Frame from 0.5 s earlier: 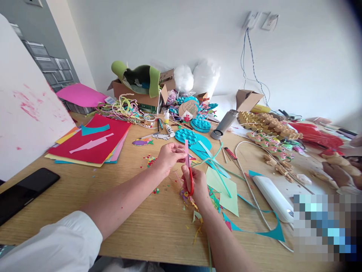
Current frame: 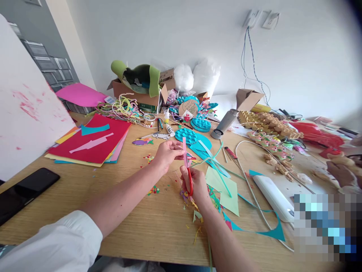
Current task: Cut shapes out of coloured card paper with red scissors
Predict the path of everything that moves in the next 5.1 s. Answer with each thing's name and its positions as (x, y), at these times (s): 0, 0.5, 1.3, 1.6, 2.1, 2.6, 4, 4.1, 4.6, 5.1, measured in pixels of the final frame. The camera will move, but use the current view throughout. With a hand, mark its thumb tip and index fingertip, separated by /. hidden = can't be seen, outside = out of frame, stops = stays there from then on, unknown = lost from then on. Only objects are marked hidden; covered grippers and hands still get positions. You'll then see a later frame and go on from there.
red-handled scissors: (189, 175) (190, 175) (191, 175) (191, 175) (191, 174) (190, 176) (191, 174) (191, 174) (192, 174) (209, 170)
right hand: (179, 165)/(181, 179) (180, 164)/(183, 179) (181, 165)/(183, 179) (181, 164)/(183, 179) (182, 164)/(183, 178) (179, 165)/(183, 178) (181, 165)/(183, 179) (181, 165)/(183, 178) (183, 164)/(185, 178) (201, 159)/(195, 172)

